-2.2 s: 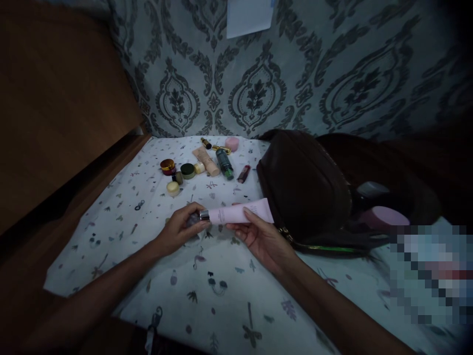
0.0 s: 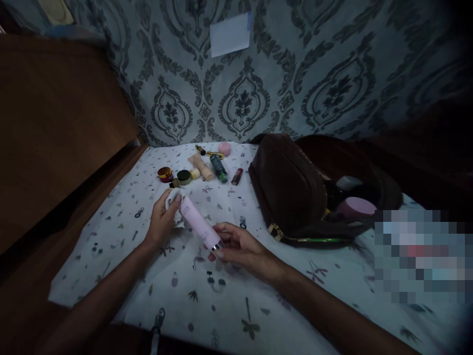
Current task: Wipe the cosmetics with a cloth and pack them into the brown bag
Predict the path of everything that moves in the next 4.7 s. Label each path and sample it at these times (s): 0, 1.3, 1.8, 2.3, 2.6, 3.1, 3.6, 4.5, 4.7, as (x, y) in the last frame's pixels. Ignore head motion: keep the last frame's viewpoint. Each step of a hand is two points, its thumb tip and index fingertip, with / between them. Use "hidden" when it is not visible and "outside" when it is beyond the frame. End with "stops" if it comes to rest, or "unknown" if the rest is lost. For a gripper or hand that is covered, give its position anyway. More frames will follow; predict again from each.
pink tube with silver cap: (200, 224) (203, 226) (209, 227) (213, 226) (201, 229) (204, 228) (208, 227) (221, 244) (223, 251)
left hand: (181, 194)/(183, 198) (184, 202)/(184, 204) (203, 233)/(205, 217) (214, 219)/(218, 218) (194, 213)/(191, 221) (223, 236)/(225, 223) (192, 211)/(188, 217) (225, 216)/(225, 208) (232, 210)/(230, 195)
right hand: (213, 253)/(208, 232) (217, 237)/(221, 226) (219, 237)/(223, 226) (221, 236)/(220, 224) (221, 236)/(217, 223) (221, 230)/(225, 232) (232, 220)/(231, 227) (222, 234)/(221, 236) (222, 238)/(215, 227)

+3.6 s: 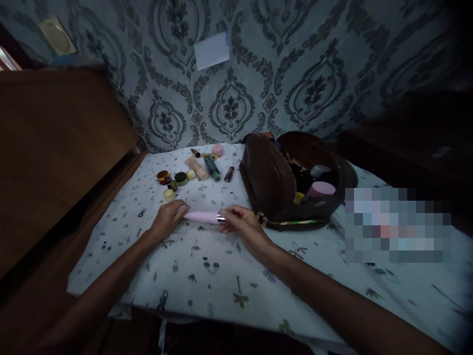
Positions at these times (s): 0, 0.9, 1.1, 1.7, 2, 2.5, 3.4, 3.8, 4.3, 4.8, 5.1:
pink tube with silver cap: (201, 217) (212, 230) (213, 235) (223, 218) (222, 228) (212, 230) (204, 223) (212, 217) (215, 195) (263, 188) (356, 185)
white wiping cloth: hidden hidden hidden hidden (212, 199) (190, 226) (189, 229) (197, 225) (221, 226) (234, 215) hidden
left hand: (188, 206)/(186, 212) (214, 206)/(215, 201) (219, 200)/(218, 188) (221, 236)/(234, 216) (214, 200)/(222, 188) (199, 190)/(200, 196) (192, 185)/(195, 195) (198, 190)/(196, 195) (214, 182)/(216, 189) (241, 210)/(230, 215) (224, 214)/(225, 208)
right hand: (219, 209)/(222, 216) (212, 220)/(212, 224) (211, 222)/(207, 217) (222, 205)/(220, 208) (216, 212)/(212, 207) (208, 228)/(204, 220) (208, 235)/(203, 217) (213, 219)/(210, 209) (224, 210)/(218, 196) (277, 214)/(273, 182) (374, 213)/(383, 183)

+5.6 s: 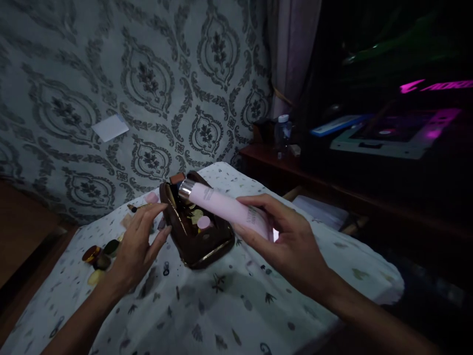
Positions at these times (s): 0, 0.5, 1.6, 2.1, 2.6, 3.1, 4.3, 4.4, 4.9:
pink tube with silver cap: (226, 208) (217, 232) (196, 194) (179, 198) (175, 200) (174, 201) (176, 202) (176, 202) (176, 197)
left hand: (166, 227)/(167, 206) (177, 233)/(181, 222) (175, 221)/(181, 214) (173, 222)/(181, 214) (171, 224)/(180, 214) (170, 224)/(179, 214) (168, 227)/(176, 215) stops
right hand: (235, 223)/(235, 206) (244, 236)/(250, 209) (205, 176)/(208, 189) (180, 183)/(184, 192) (172, 186)/(176, 192) (176, 186)/(175, 192) (171, 190)/(174, 192) (170, 189)/(174, 192) (180, 199)/(178, 194)

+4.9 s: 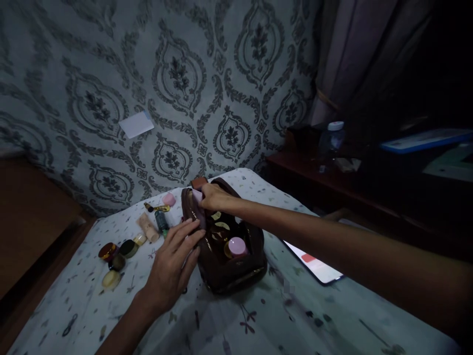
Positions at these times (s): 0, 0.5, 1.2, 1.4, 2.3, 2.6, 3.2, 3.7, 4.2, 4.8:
white wiping cloth: hidden hidden hidden hidden (136, 302) (136, 302) (136, 302) (136, 302) (133, 314) (133, 279)
dark green bottle: (162, 221) (162, 221) (162, 221) (162, 221) (162, 221) (162, 226) (166, 226) (162, 258) (157, 269) (155, 268)
left hand: (195, 247)/(205, 233) (196, 248)/(207, 232) (196, 249)/(207, 232) (196, 249)/(207, 232) (160, 237)/(169, 225) (156, 235)/(164, 221) (166, 233)/(175, 227) (170, 269)/(175, 254) (142, 306)/(151, 282) (136, 274)/(137, 268)
right hand: (205, 209)/(201, 202) (204, 211)/(201, 204) (201, 206)/(200, 201) (202, 207)/(200, 202) (196, 205)/(197, 199) (170, 275)/(166, 280) (173, 305)/(163, 296) (175, 288)/(171, 262) (167, 286)/(166, 280) (167, 290)/(166, 283)

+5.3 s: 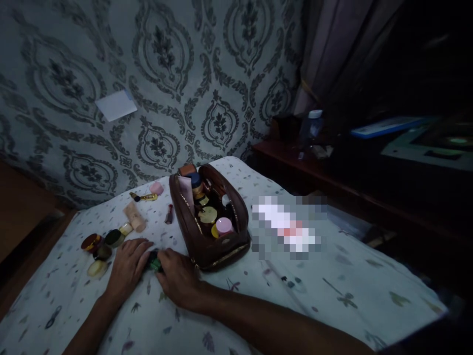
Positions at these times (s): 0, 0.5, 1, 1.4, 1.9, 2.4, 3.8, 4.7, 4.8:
dark green bottle: (150, 258) (145, 258) (142, 259) (140, 263) (140, 267) (131, 271) (132, 250) (118, 285) (123, 284)
left hand: (147, 252)/(153, 245) (131, 238)/(136, 240) (123, 248)/(129, 240) (124, 248)/(130, 246) (124, 249)/(128, 258) (106, 248)/(114, 255) (143, 269)/(158, 256) (111, 251)/(115, 259) (109, 251)/(113, 262)
right hand: (157, 276)/(156, 263) (163, 275)/(158, 264) (158, 278)/(154, 267) (155, 282)/(152, 266) (155, 268)/(151, 263) (145, 270)/(145, 266) (134, 271)/(151, 271) (117, 321)/(131, 283) (126, 316)/(134, 282)

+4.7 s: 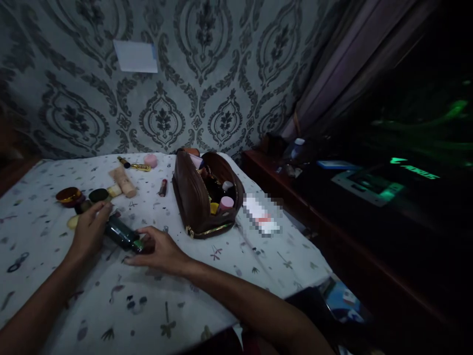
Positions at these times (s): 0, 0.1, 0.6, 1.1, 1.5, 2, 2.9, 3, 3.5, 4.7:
white wiping cloth: hidden hidden hidden hidden (135, 229) hidden hidden hidden (98, 247) hidden
dark green bottle: (123, 235) (125, 235) (132, 231) (135, 233) (131, 234) (133, 238) (123, 244) (124, 245) (116, 258) (105, 262)
left hand: (115, 203)/(113, 213) (114, 203)/(112, 215) (114, 205)/(122, 209) (118, 216)/(121, 210) (134, 233)/(140, 224) (121, 217)/(118, 226) (98, 229)/(104, 232) (102, 234)/(109, 234) (91, 247)/(103, 241) (88, 279)/(80, 269)
right hand: (123, 262)/(132, 236) (128, 261)/(135, 236) (141, 244)/(138, 242) (146, 246)/(143, 231) (149, 241)/(147, 239) (148, 246)/(145, 242) (141, 247)/(140, 245) (140, 251)/(138, 247) (133, 264)/(134, 255) (137, 260)/(129, 253)

